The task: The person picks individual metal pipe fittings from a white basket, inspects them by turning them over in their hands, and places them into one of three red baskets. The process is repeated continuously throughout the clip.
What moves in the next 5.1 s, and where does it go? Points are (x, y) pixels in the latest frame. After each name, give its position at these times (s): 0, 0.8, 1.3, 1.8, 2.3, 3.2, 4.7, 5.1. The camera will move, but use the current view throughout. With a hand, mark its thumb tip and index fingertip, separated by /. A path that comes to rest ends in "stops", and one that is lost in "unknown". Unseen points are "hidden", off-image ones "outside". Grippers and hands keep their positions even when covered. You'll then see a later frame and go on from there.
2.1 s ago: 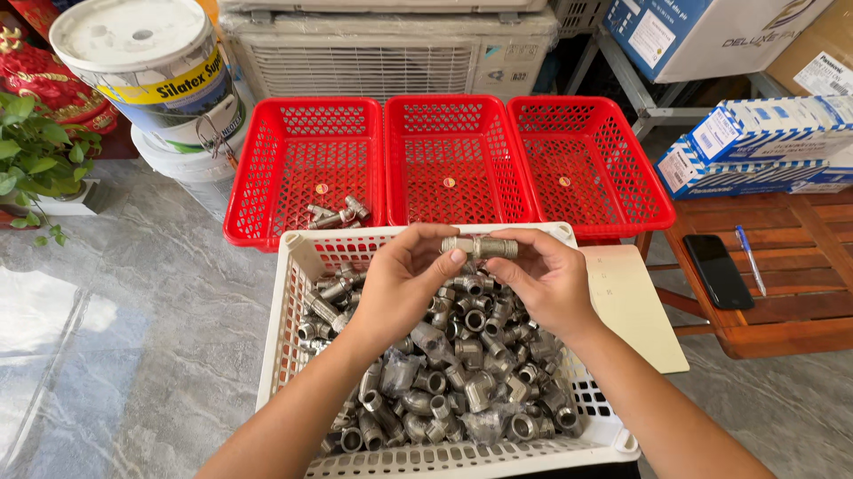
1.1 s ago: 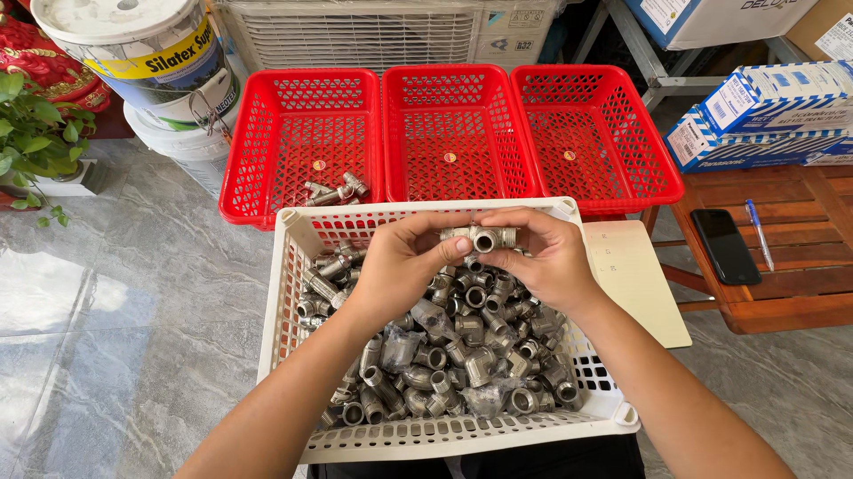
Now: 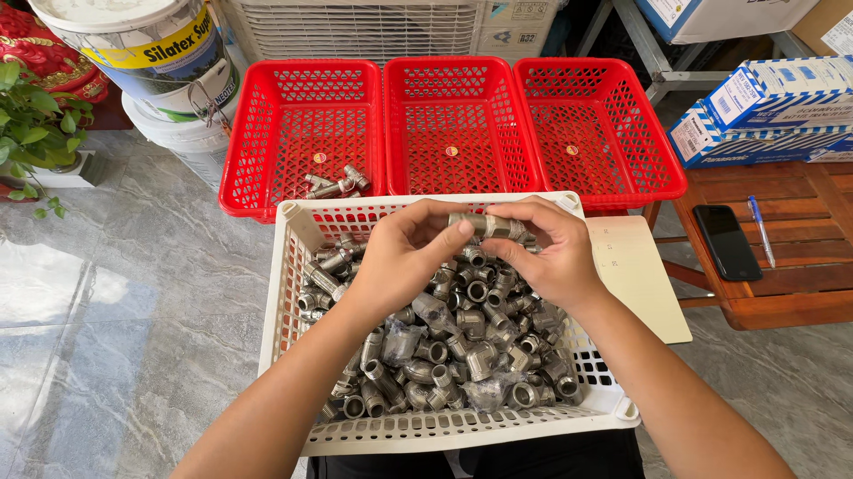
silver metal tee fitting: (488, 226) (474, 220) (348, 164) (336, 165) stops
left hand: (472, 233)/(468, 214) (454, 225)/(452, 195) (347, 270)/(336, 259) (332, 259)/(339, 254) (456, 250)/(426, 226) (470, 230)/(459, 205) (479, 230)/(483, 201) (471, 228)/(479, 206)
right hand: (483, 238)/(494, 210) (478, 230)/(484, 198) (348, 178)/(357, 155) (345, 165)/(357, 164) (472, 212)/(468, 205) (488, 225)/(484, 200) (479, 237)/(490, 204) (484, 231)/(492, 207)

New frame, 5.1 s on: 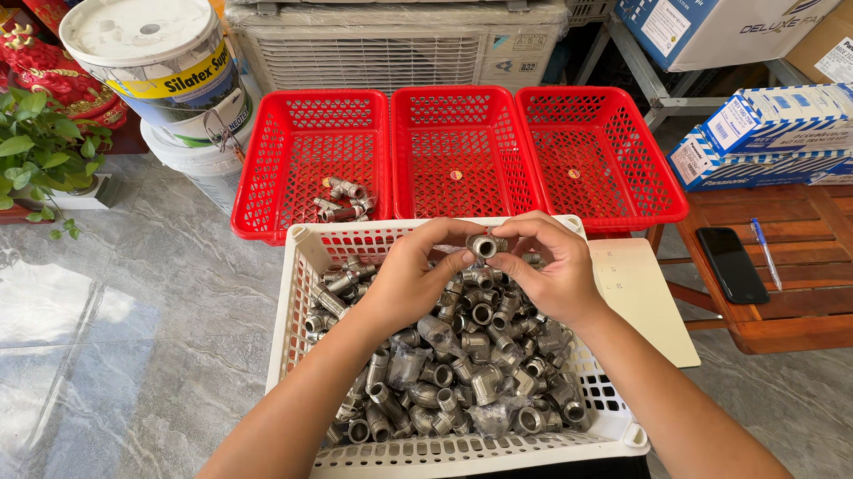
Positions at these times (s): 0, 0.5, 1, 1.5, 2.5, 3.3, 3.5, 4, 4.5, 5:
silver metal tee fitting: (485, 246) (483, 236) (483, 239) (487, 238) (495, 240) (481, 253) (474, 231) (341, 195) (355, 214) (355, 214)
left hand: (475, 251)/(482, 230) (474, 249)/(476, 222) (473, 240)/(476, 221) (474, 244)/(476, 225) (477, 251)/(477, 236) (468, 262)/(469, 237) (460, 245)/(456, 224) (328, 215)/(334, 208) (365, 291)/(372, 279) (413, 303)/(414, 286)
right hand: (488, 254)/(495, 231) (482, 256)/(491, 225) (506, 250)/(496, 223) (501, 250)/(498, 229) (488, 257)/(499, 227) (474, 263)/(479, 243) (469, 255)/(475, 219) (334, 215)/(346, 194) (424, 214)/(423, 203) (518, 294)/(512, 281)

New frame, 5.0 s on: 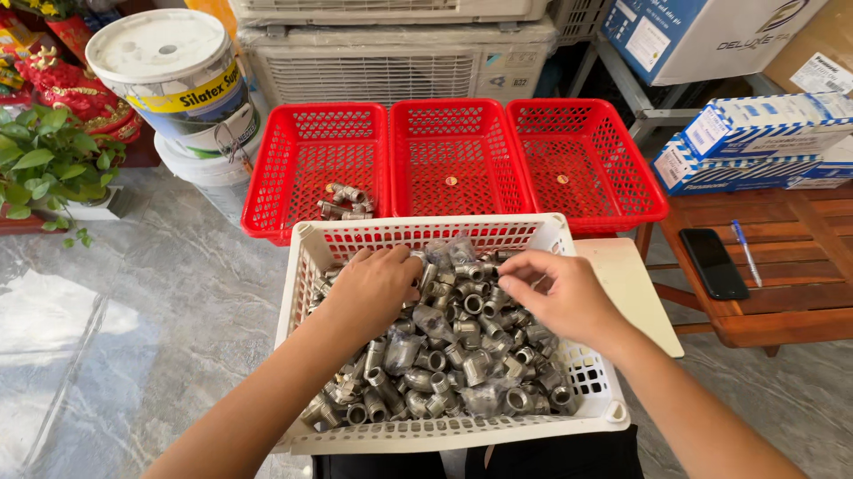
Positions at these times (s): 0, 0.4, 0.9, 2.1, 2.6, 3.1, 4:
silver metal tee fitting: hidden (468, 221) (469, 231) (468, 236) (471, 239) (468, 244) (469, 234)
left hand: (411, 295)/(412, 278) (457, 234)/(461, 209) (451, 230)/(454, 225) (459, 234)/(463, 227) (464, 245)/(462, 224) (456, 246)/(465, 228) (462, 240)/(464, 223)
right hand: (508, 282)/(502, 270) (492, 217)/(482, 220) (484, 233)/(478, 218) (483, 239)/(476, 225) (468, 257)/(472, 227) (464, 258)/(472, 232) (467, 248)/(475, 221)

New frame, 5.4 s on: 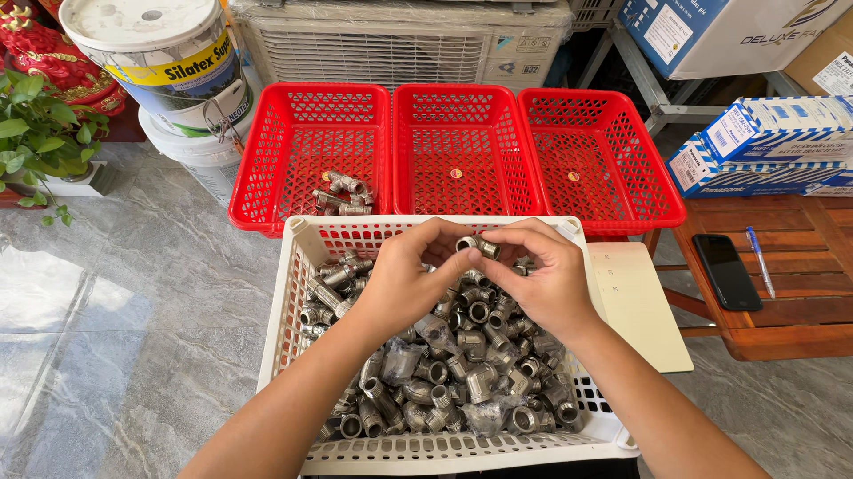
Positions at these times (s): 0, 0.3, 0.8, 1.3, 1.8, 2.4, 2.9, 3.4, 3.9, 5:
silver metal tee fitting: (477, 246) (479, 242) (384, 193) (356, 197) stops
metal tee fitting with white tape: hidden hidden hidden hidden (466, 227) (474, 224) (472, 235) (478, 228) (477, 256) (473, 230)
left hand: (477, 257)/(472, 234) (464, 243)/(472, 215) (354, 238)/(349, 210) (318, 309)/(330, 292) (460, 241)/(469, 221) (455, 234)/(453, 218) (453, 230)/(457, 219) (455, 237)/(460, 217) (468, 263)/(476, 240) (456, 233)/(463, 218)
right hand: (477, 260)/(486, 234) (498, 242)/(491, 228) (390, 199)/(392, 175) (355, 197)/(355, 192) (468, 239)/(461, 232) (489, 234)/(482, 219) (494, 232)/(483, 223) (483, 238)/(487, 216) (463, 263)/(472, 235) (494, 234)/(486, 219)

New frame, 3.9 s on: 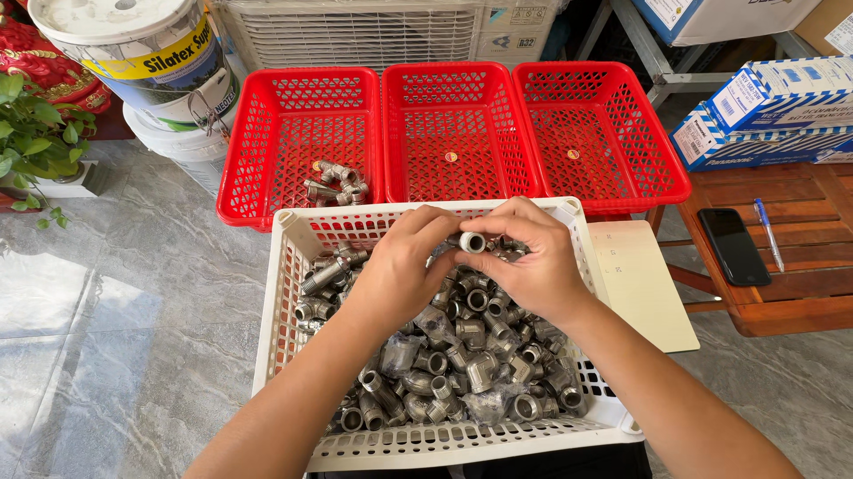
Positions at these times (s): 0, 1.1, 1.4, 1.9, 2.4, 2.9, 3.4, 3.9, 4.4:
metal tee fitting with white tape: (471, 242) (466, 215) (467, 220) (468, 233) (466, 237) (465, 228) (472, 217) (468, 213) (455, 224)
left hand: (462, 250)/(469, 226) (447, 220)/(455, 203) (447, 217)/(458, 207) (461, 243)/(463, 219) (460, 243)/(465, 220) (461, 232)/(465, 215) (454, 221)/(461, 205) (455, 224)/(454, 197) (430, 241)/(433, 213)
right hand: (456, 250)/(464, 221) (487, 218)/(480, 203) (480, 223)/(481, 202) (462, 249)/(470, 218) (455, 258)/(464, 217) (466, 241)/(472, 218) (490, 216)/(487, 201) (469, 234)/(479, 198) (452, 249)/(468, 220)

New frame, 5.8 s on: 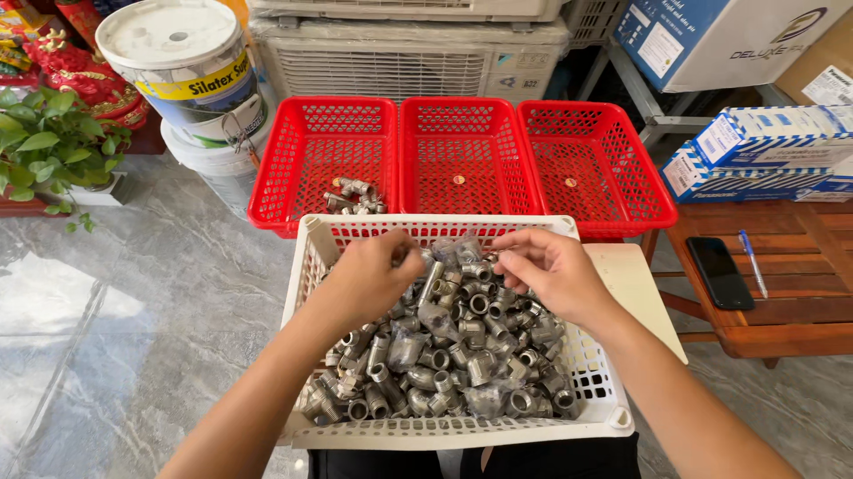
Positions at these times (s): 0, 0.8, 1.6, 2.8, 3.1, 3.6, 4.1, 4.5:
silver metal tee fitting: hidden (475, 225) (483, 241) (478, 237) stops
left hand: (422, 267)/(411, 257) (461, 236)/(463, 225) (475, 257)/(465, 226) stops
right hand: (503, 258)/(494, 240) (491, 245)/(490, 220) (479, 253)/(486, 227) (481, 252)/(487, 229) (477, 256)/(484, 224) (474, 258)/(480, 231) (478, 255)/(484, 230) (479, 255)/(488, 232)

